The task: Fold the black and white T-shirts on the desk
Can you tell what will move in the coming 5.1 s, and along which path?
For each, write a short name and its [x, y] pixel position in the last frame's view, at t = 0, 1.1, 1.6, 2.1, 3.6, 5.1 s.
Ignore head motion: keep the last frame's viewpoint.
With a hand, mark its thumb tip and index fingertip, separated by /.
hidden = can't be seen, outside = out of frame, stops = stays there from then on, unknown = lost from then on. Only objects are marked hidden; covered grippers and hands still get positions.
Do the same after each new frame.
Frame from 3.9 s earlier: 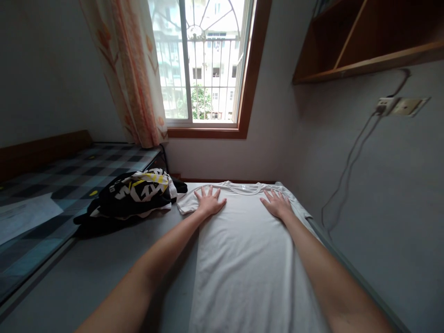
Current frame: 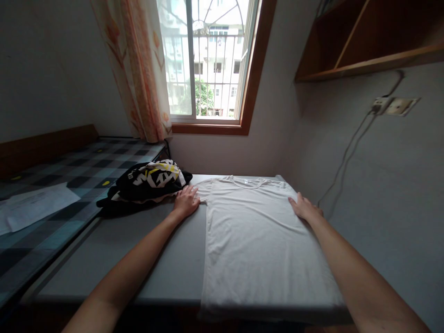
black T-shirt with Life print: [153, 179] [151, 179] [156, 149] [212, 188] [252, 209] [245, 233]
left hand: [198, 197]/[198, 189] [180, 180]/[173, 164] [142, 126]/[141, 128] [197, 145]/[199, 152] [174, 166]/[175, 166] [167, 230]/[167, 230]
right hand: [290, 196]/[299, 193] [241, 198]/[247, 193] [240, 199]/[243, 190] [235, 171]/[237, 161] [295, 159]/[296, 159] [280, 207]/[278, 206]

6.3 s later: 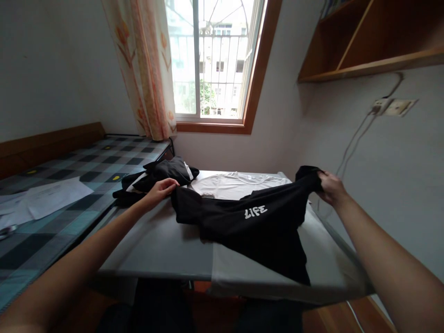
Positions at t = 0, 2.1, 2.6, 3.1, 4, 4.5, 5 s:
black T-shirt with Life print: [253, 224] [255, 217] [257, 227] [256, 214] [272, 241] [272, 253] [267, 232]
left hand: [182, 190]/[182, 193] [216, 174]/[216, 172] [223, 183]/[219, 182] [216, 187]/[218, 183] [221, 180]/[220, 182] [228, 190]/[227, 193] [211, 180]/[210, 177]
right hand: [312, 173]/[307, 174] [270, 193]/[263, 191] [269, 221]/[259, 210] [266, 191]/[259, 186] [306, 190]/[305, 186] [307, 201]/[306, 202] [299, 182]/[298, 173]

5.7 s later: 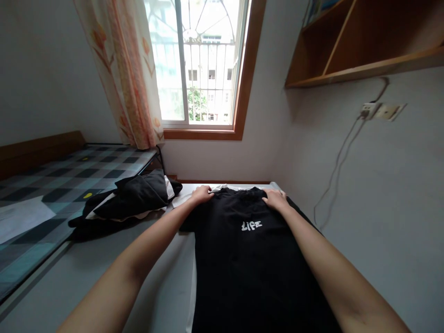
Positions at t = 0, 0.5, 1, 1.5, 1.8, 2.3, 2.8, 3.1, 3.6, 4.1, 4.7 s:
black T-shirt with Life print: [251, 259] [248, 255] [248, 247] [246, 250] [245, 251] [243, 249] [242, 249] [243, 249] [245, 251] [248, 255] [253, 257]
right hand: [263, 197]/[262, 190] [259, 195]/[260, 190] [262, 180]/[262, 181] [261, 188]/[262, 189] [261, 188]/[261, 190] [261, 188]/[262, 189] [262, 187]/[264, 188] [263, 188]/[264, 189] [250, 189]/[251, 185] [284, 195]/[287, 195] [298, 192]/[298, 194]

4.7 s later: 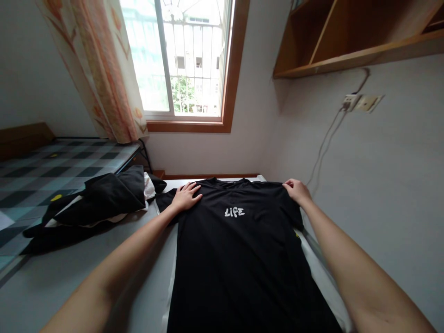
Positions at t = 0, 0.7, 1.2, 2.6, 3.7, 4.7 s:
white T-shirt: [321, 276] [321, 276] [321, 276] [344, 330] [339, 330] [357, 321]
black T-shirt with Life print: [239, 250] [236, 244] [238, 252] [239, 262] [239, 262] [242, 291]
left hand: [202, 195]/[201, 186] [202, 195]/[201, 187] [197, 205]/[201, 201] outside unknown
right hand: [283, 184]/[283, 186] [281, 186]/[282, 189] [286, 202]/[290, 212] outside outside unknown

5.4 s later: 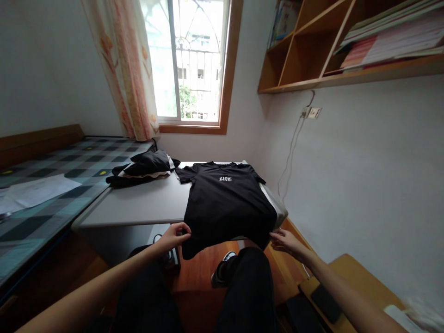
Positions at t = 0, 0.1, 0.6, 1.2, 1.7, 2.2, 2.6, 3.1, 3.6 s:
black T-shirt with Life print: [226, 203] [227, 202] [228, 197] [227, 206] [227, 206] [225, 202] [225, 200] stops
left hand: [193, 236]/[189, 235] [191, 233]/[188, 234] [188, 227]/[187, 233] [206, 179]/[206, 176] [195, 176]/[190, 169] [198, 166]/[194, 165] [198, 166]/[196, 166] [197, 162]/[197, 161] [199, 168]/[199, 167]
right hand: [268, 234]/[271, 236] [268, 229]/[272, 233] [268, 220]/[274, 227] [229, 180]/[230, 176] [236, 175]/[239, 171] [238, 169]/[239, 166] [240, 165]/[239, 165] [232, 161]/[233, 162] [217, 169]/[222, 165]

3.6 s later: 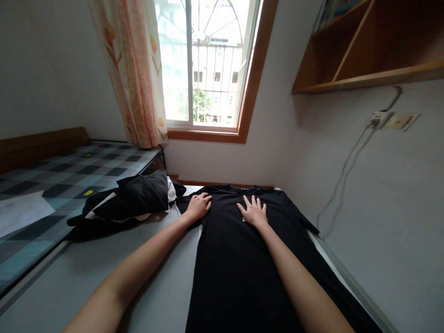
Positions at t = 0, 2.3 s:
dark gray garment: [140, 193] [226, 213]
left hand: [211, 201]/[212, 197] [216, 176]/[209, 175]
right hand: [238, 204]/[245, 196] [248, 200]/[234, 198]

